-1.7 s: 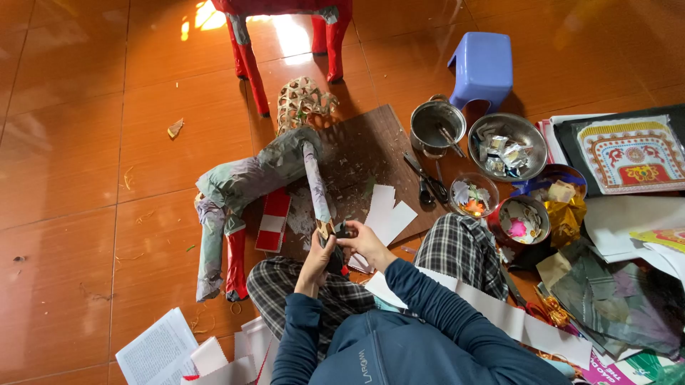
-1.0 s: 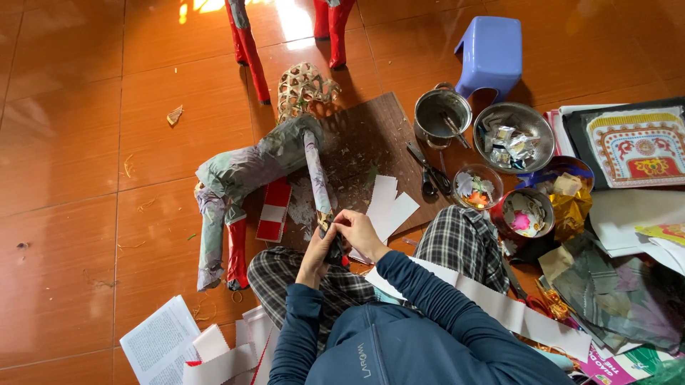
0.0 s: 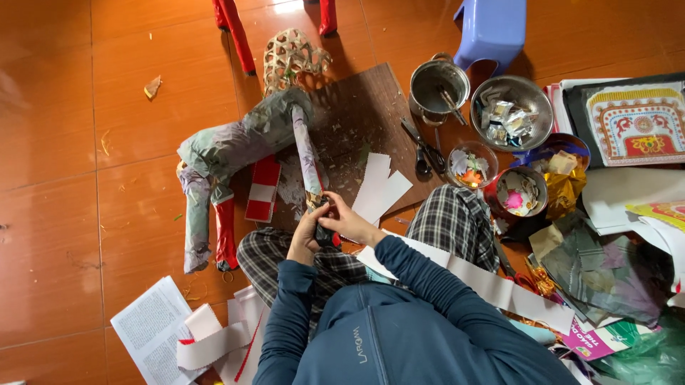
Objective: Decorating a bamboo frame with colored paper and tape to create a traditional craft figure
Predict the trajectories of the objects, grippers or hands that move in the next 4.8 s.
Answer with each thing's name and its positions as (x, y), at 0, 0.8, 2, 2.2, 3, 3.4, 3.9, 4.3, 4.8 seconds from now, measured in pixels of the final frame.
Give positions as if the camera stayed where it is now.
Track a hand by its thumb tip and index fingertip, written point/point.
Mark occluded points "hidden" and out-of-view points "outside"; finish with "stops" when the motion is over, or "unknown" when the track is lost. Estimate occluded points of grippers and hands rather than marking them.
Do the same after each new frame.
paper-covered bamboo horse figure: (255, 135) (256, 133) (257, 123) (257, 121) (255, 114) (259, 121) (256, 129) (269, 121) (254, 121)
long red paper strip with white backing: (471, 277) (468, 279) (496, 167) (494, 161) (405, 171) (399, 182) (379, 211) (398, 202) (399, 177)
left hand: (328, 203)/(324, 204) (329, 203)/(322, 204) (330, 209)/(333, 205) (331, 204)/(335, 201) (299, 181)/(306, 187) (314, 205)/(325, 207) (319, 206)/(319, 208) (328, 204)/(328, 207) (344, 202)/(323, 194)
right hand: (314, 222)/(321, 192) (387, 255)/(389, 245) (414, 89)/(422, 82) (411, 97)/(412, 94) (347, 198)/(335, 182) (333, 219)/(323, 196) (357, 205)/(350, 220) (363, 205)/(365, 211) (353, 202)/(356, 203)

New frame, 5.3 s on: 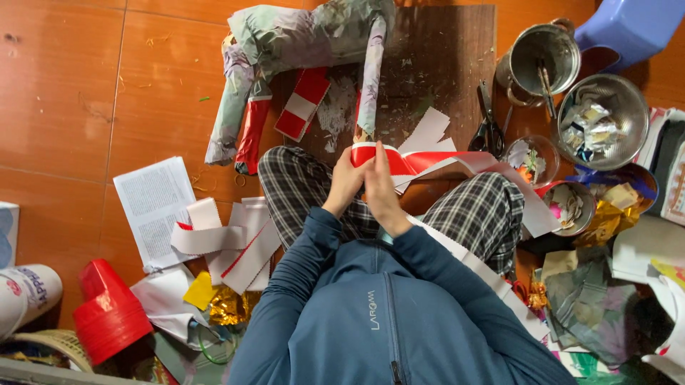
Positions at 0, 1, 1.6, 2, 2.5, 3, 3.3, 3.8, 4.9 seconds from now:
paper-covered bamboo horse figure: (316, 37) (315, 49) (320, 29) (304, 29) (317, 53) (321, 55) (314, 56) (326, 60) (318, 41)
long red paper strip with white backing: (449, 160) (326, 148) (419, 97) (399, 105) (399, 144) (335, 135) (377, 74) (409, 129) (347, 120)
left hand: (380, 158)/(363, 148) (307, 136)/(279, 114) (373, 140)/(348, 114) (377, 152)/(358, 142) (385, 179)/(361, 148) (329, 126)/(303, 98) (422, 88)/(423, 72) (386, 149)/(368, 133) (343, 113)/(309, 82)
right hand: (368, 160)/(376, 141) (353, 149)/(360, 142) (379, 139)/(378, 144) (370, 150)/(372, 162) (356, 144)/(358, 135) (361, 137)/(361, 139) (348, 152)/(369, 127) (384, 139)/(386, 139) (358, 121)/(359, 124)

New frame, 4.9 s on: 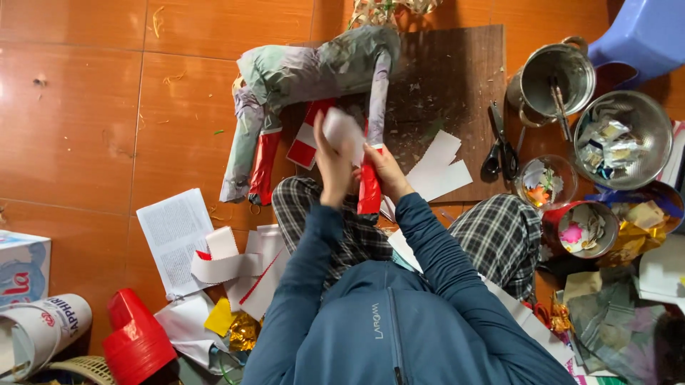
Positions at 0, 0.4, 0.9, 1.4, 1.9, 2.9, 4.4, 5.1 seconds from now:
paper-covered bamboo horse figure: (321, 73) (319, 71) (309, 73) (308, 63) (306, 68) (299, 74) (317, 81) (317, 80)
long red paper strip with white backing: (353, 144) (407, 122) (385, 142) (350, 125) (371, 126) (364, 149) (374, 156) (375, 160)
wooden glue brush: (561, 110) (561, 110) (561, 110) (561, 110) (561, 110) (561, 110) (428, 119) (404, 126)
left hand: (348, 139)/(314, 112) (407, 141)/(385, 105) (375, 154)/(360, 133) (334, 105)/(314, 72) (383, 120)/(362, 108) (350, 116)/(328, 82) (367, 114)/(370, 94) (366, 138)/(363, 92)
right hand: (363, 145)/(365, 147) (386, 142)/(379, 151) (367, 140)/(363, 144) (345, 130)/(373, 100) (383, 115)/(384, 126) (383, 99)/(389, 89) (443, 163)/(440, 147) (427, 151)/(419, 142)

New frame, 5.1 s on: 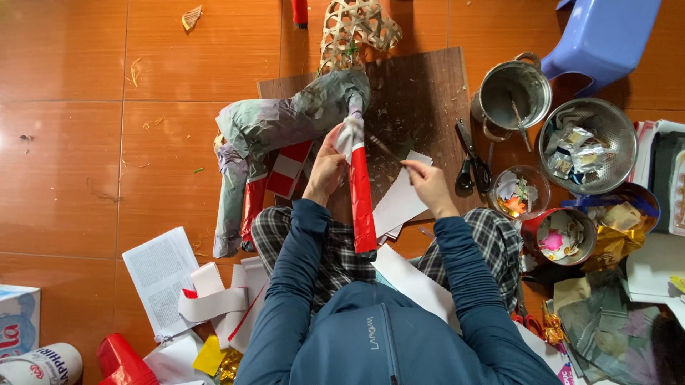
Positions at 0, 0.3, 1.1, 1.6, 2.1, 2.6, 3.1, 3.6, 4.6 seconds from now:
paper-covered bamboo horse figure: (296, 115) (292, 116) (294, 113) (298, 115) (310, 115) (313, 120) (313, 114) (305, 122) (329, 117)
long red paper strip with white backing: (360, 184) (358, 182) (360, 178) (367, 180) (378, 182) (384, 182) (383, 175) (371, 182) (475, 93)
wooden glue brush: (383, 149) (488, 105) (502, 137) stops
left hand: (349, 163)/(341, 122) (349, 160)/(339, 119) (346, 129)/(343, 114) (370, 163)/(346, 147) (370, 162)/(355, 152) (368, 163)/(358, 156) (356, 171)/(339, 156) (216, 223)/(229, 221) (322, 196)/(317, 185)
right hand: (408, 170)/(399, 163) (487, 127)/(482, 119) (367, 131)/(367, 141) (369, 136)/(364, 141) (371, 139)/(367, 150) (369, 136)/(370, 132) (387, 135)/(370, 149) (375, 237)/(365, 239) (449, 191)/(450, 187)

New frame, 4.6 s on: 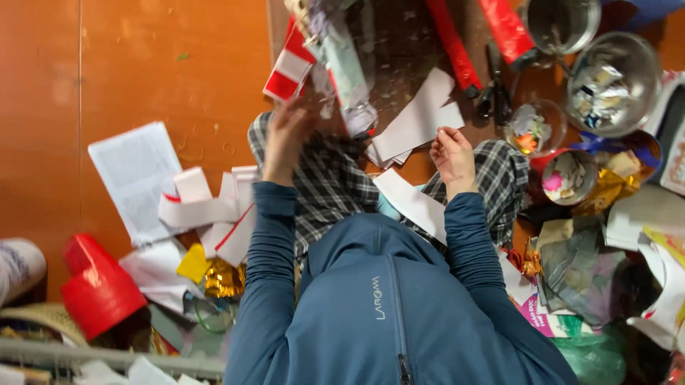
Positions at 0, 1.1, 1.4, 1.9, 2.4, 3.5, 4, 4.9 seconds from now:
stack of printed pages: (139, 180) (139, 180) (139, 180) (139, 180) (120, 168) (315, 172) (322, 175) (315, 167)
left hand: (304, 110)/(300, 97) (197, 202)/(168, 205) (191, 201)/(167, 204) (156, 243)/(158, 239) (102, 204)/(100, 207) (269, 156)/(257, 134) (312, 128)/(310, 129) (310, 138)/(306, 118)
right hand: (442, 130)/(443, 126) (389, 133)/(386, 136) (368, 139)/(366, 139) (357, 141)/(356, 137) (368, 158)/(365, 151) (306, 133)/(308, 134) (311, 131)/(311, 130) (366, 140)/(363, 140)

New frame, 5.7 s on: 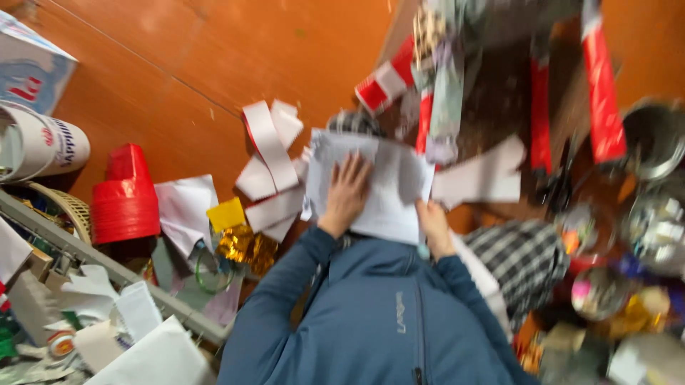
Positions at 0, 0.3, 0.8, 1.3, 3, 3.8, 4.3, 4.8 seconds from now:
stack of printed pages: (364, 184) (354, 183) (346, 182) (341, 180) (194, 134) stops
single printed page: hidden hidden (408, 201) (408, 201) (409, 204) (419, 179) (409, 183) (412, 174)
left hand: (369, 181)/(373, 160) (362, 188)/(361, 165) (355, 186)/(353, 164) (304, 175)/(294, 168) (296, 150)/(301, 148) (376, 171)/(376, 166) (384, 174)/(395, 180) (395, 173)/(396, 177)
right hand: (415, 200)/(416, 207) (410, 207)/(404, 220) (420, 218)/(418, 230) (422, 211)/(416, 219) (420, 224)/(419, 215) (431, 202)/(426, 198) (424, 201)/(422, 194) (472, 211)/(484, 191)

